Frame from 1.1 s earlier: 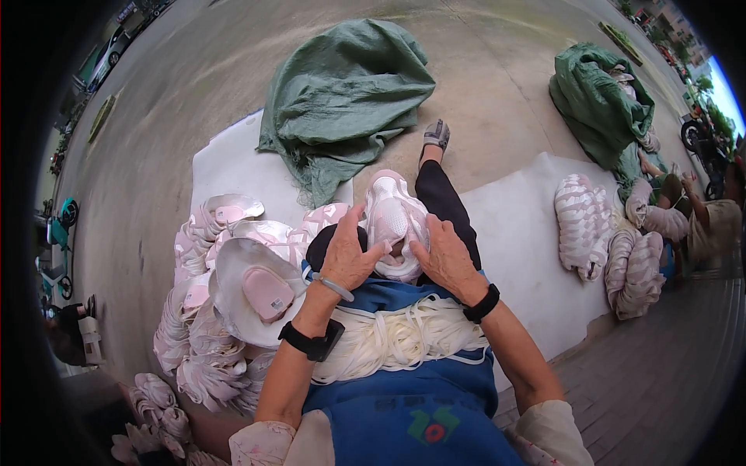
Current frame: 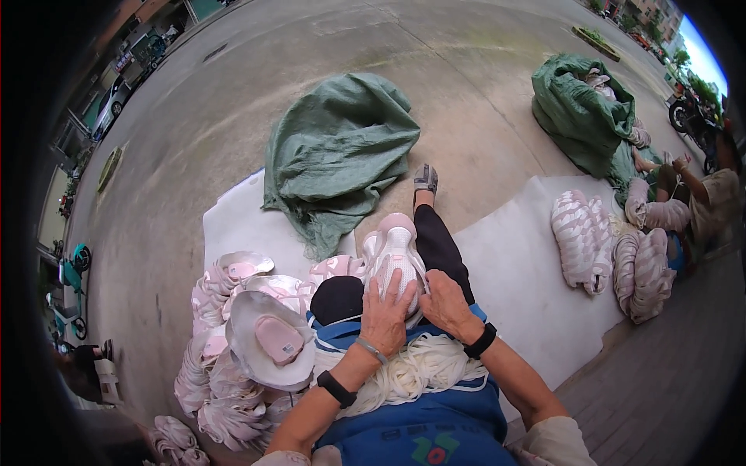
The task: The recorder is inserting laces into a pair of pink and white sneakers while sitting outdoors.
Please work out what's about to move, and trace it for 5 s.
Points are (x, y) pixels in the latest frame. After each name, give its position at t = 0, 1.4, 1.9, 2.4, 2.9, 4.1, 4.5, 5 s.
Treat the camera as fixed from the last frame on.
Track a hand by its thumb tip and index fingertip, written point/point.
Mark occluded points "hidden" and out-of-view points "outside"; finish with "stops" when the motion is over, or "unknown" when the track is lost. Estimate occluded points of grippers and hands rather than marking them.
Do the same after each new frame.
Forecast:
pink and white sneaker upper: (396, 262) (388, 277) (396, 279) (392, 282) (397, 288) (377, 298) (375, 299) (378, 305)
stack of pink and white sneaker uppers: (372, 247) (372, 247) (372, 247) (372, 247) (376, 227) (396, 221) (393, 233) (358, 240)
left hand: (399, 315)/(413, 283) (372, 250)/(368, 259) (379, 261)/(369, 256) (373, 241)/(365, 239) (360, 265)/(352, 261) (408, 243)/(388, 246) (385, 227)/(377, 236) (345, 282)/(356, 290)
right hand: (425, 295)/(429, 283) (402, 299)/(413, 272) (404, 314)/(413, 286) (413, 325)/(422, 291) (414, 326)/(423, 293) (387, 314)/(375, 294) (383, 305)/(398, 294) (380, 240)/(391, 237)

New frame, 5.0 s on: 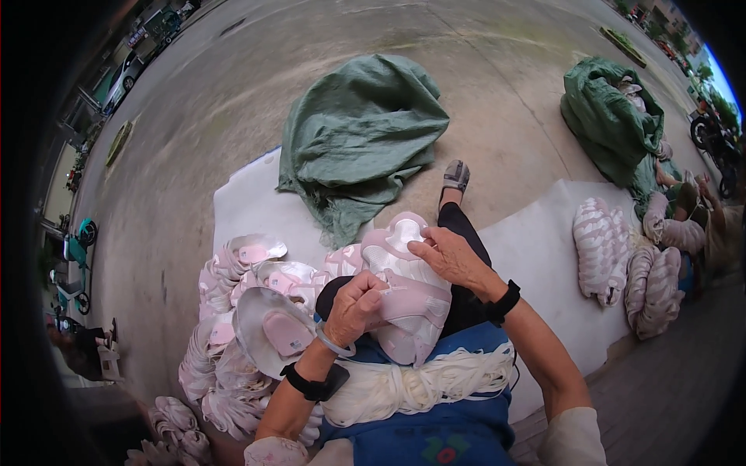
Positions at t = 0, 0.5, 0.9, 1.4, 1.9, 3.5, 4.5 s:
pink and white sneaker upper: (408, 317) (397, 318) (348, 326) (356, 295) (405, 291) (413, 277) (413, 279)
stack of pink and white sneaker uppers: (394, 249) (400, 254) (408, 278) (412, 275) (431, 235) (449, 241) (449, 241)
left hand: (376, 292)/(384, 297) (380, 327)/(379, 308) (305, 320)/(308, 306) (311, 260)/(321, 247) (375, 343)/(362, 330) (446, 323)/(436, 315) (400, 325)/(382, 287)
right hand: (412, 244)/(421, 239) (375, 269)/(376, 265) (398, 258)/(390, 254) (399, 248)/(398, 252) (411, 250)/(408, 253) (437, 281)/(450, 259) (424, 326)/(417, 289)

